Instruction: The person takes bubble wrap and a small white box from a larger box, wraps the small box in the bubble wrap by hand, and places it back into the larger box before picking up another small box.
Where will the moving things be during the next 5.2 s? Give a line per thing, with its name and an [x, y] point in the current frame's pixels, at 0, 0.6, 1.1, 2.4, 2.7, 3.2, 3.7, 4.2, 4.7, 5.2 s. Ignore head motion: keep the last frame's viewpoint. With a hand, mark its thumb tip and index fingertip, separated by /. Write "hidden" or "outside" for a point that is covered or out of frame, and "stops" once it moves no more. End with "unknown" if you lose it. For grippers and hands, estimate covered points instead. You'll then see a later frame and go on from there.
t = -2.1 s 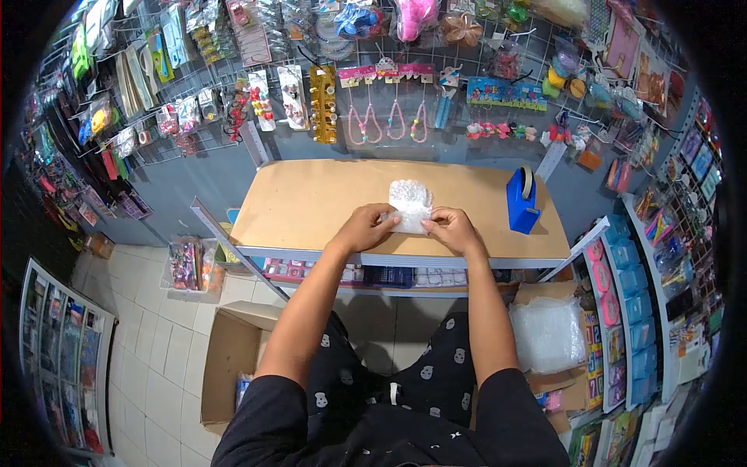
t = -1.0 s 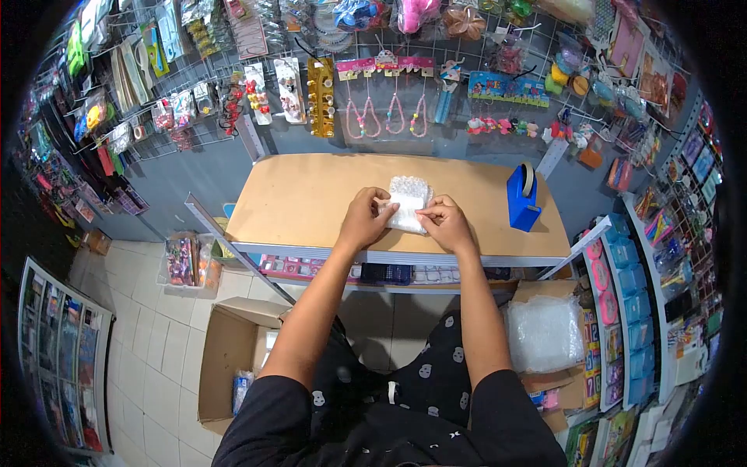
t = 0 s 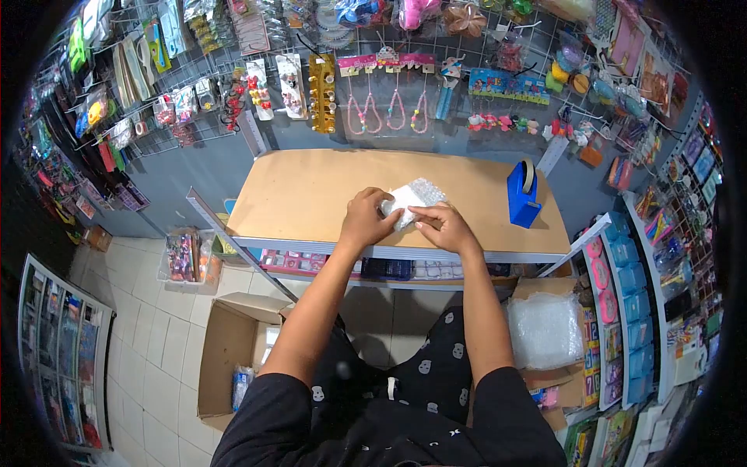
small white box in bubble wrap: [410, 203] [422, 210] [419, 213] [401, 217] stops
left hand: [400, 212]/[391, 202] [422, 223]/[408, 205] [420, 221]/[404, 200] [391, 234]/[404, 202] [390, 234]/[404, 202] [396, 222]/[408, 207] [397, 220]/[401, 213] stops
right hand: [419, 224]/[411, 211] [444, 200]/[445, 198] [426, 214]/[432, 213] [419, 256]/[409, 238] [416, 252]/[411, 240] [417, 225]/[415, 223] [415, 215]/[416, 218] stops

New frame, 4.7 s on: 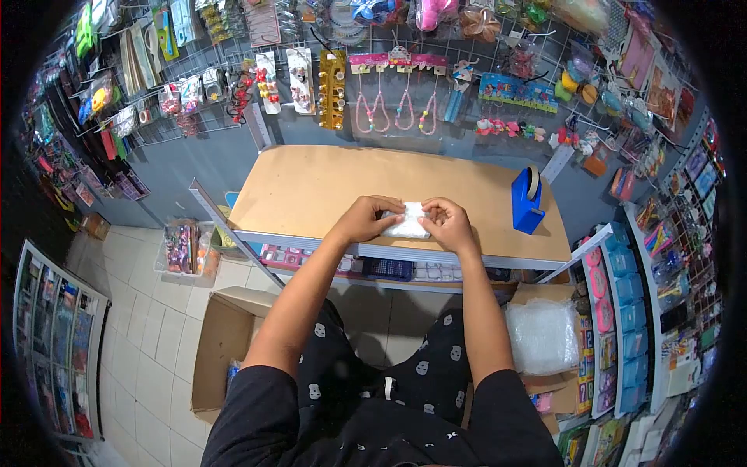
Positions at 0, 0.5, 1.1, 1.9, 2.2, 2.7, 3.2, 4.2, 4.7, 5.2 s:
strip of clear tape: hidden hidden hidden hidden hidden [537, 204] [536, 203] [524, 219] [467, 240] [436, 225]
right hand: [421, 219]/[422, 213] [420, 220]/[421, 214] [499, 205]/[501, 201] [536, 199]/[534, 204] [537, 210]/[536, 215] [540, 216]/[538, 218] [536, 212]/[533, 216] [524, 232]/[522, 224] [474, 243]/[476, 232] [445, 235]/[448, 226]

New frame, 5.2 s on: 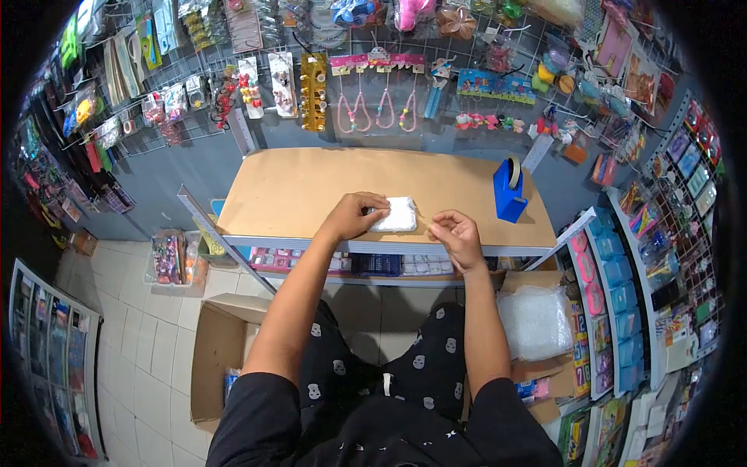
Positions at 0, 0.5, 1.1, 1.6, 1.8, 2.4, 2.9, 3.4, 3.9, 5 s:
strip of clear tape: [421, 218] [395, 205] hidden hidden hidden hidden hidden hidden hidden hidden
left hand: [385, 213]/[387, 206] [384, 213]/[387, 207] [384, 213]/[388, 208] [384, 215]/[387, 208] [384, 214]/[387, 207] [385, 213]/[384, 208] [385, 214]/[386, 207] [386, 218]/[388, 210] [389, 249]/[396, 203] [389, 203]/[380, 214]
right hand: [431, 227]/[433, 219] [398, 200]/[396, 200] [394, 205]/[393, 207] [394, 210]/[399, 209] [395, 210]/[400, 209] [393, 205]/[408, 202] [394, 212]/[410, 192] [399, 244]/[396, 214] [393, 239]/[396, 210] [410, 207]/[414, 216]

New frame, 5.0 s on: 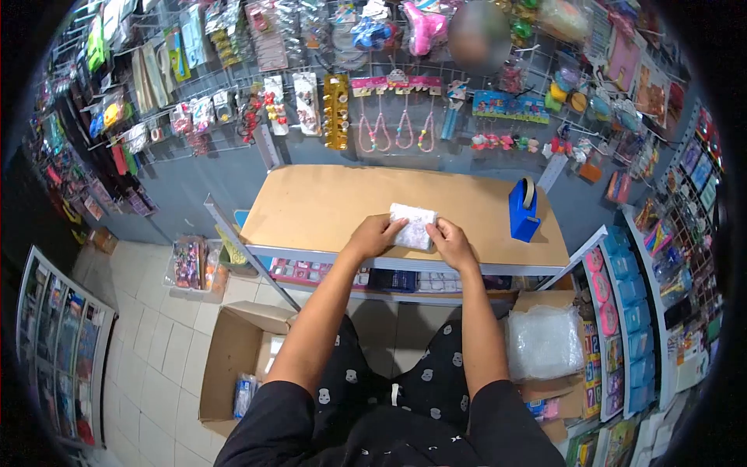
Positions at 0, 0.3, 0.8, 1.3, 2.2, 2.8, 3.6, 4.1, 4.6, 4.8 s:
small white box in bubble wrap: [412, 226] [392, 255] [260, 345] [274, 394] [283, 389] [289, 386] hidden hidden hidden hidden
left hand: [405, 220]/[397, 231] [385, 260]/[385, 251] [256, 350]/[261, 349] [270, 391]/[274, 400] [299, 385]/[290, 379] [293, 378]/[287, 376] [340, 295]/[335, 272] [391, 241]/[378, 216] [394, 230]/[378, 208] [391, 229]/[379, 212]

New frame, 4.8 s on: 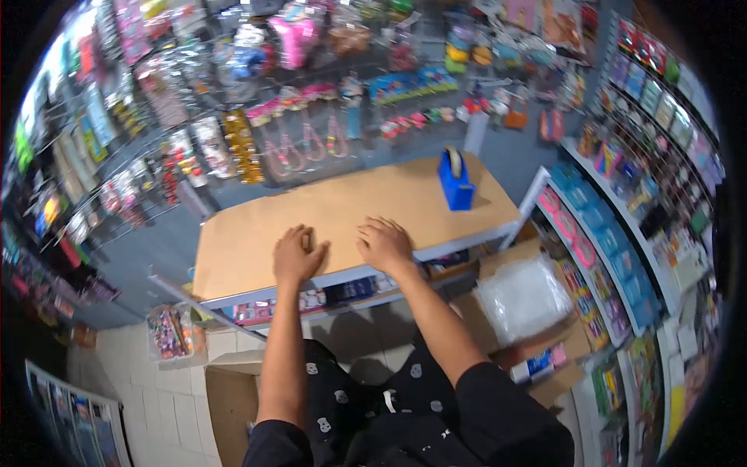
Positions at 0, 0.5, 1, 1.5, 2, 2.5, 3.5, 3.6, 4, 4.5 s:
bubble wrap sheet: [524, 299] [524, 299] [524, 299] [527, 298] [528, 294] [517, 278] [362, 225] [353, 227] [351, 229] [345, 229]
right hand: [360, 240]/[360, 230] [376, 262]/[376, 252] [478, 297]/[491, 284] [502, 305]/[512, 297] [522, 289]/[527, 284] [515, 273]/[513, 266] [343, 247]/[350, 225] [337, 246]/[342, 226] [387, 222]/[390, 211] [386, 230]/[391, 224]

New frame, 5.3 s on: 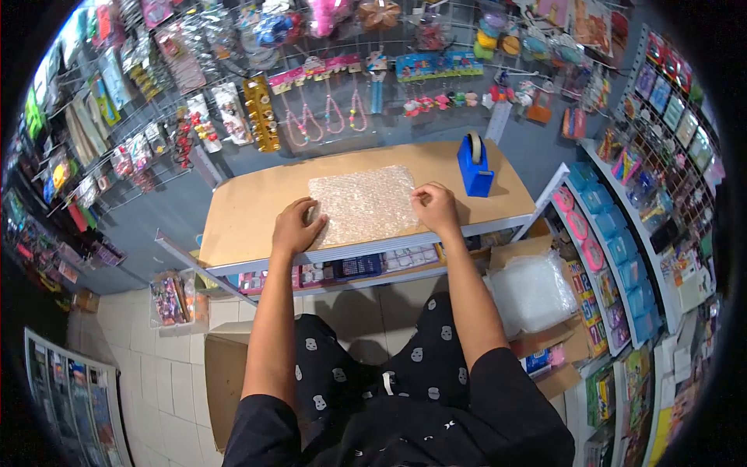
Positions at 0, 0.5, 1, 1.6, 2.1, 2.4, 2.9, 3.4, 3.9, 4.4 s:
small white box: hidden hidden hidden hidden hidden hidden hidden [580, 337] [420, 225] [359, 199]
right hand: [413, 197]/[415, 194] [414, 233]/[430, 217] [453, 355]/[456, 354] [510, 361]/[513, 360] [521, 356]/[519, 356] [538, 351]/[535, 348] [538, 346]/[534, 343] [570, 338]/[578, 341] [429, 238]/[438, 216] [371, 212]/[373, 189]

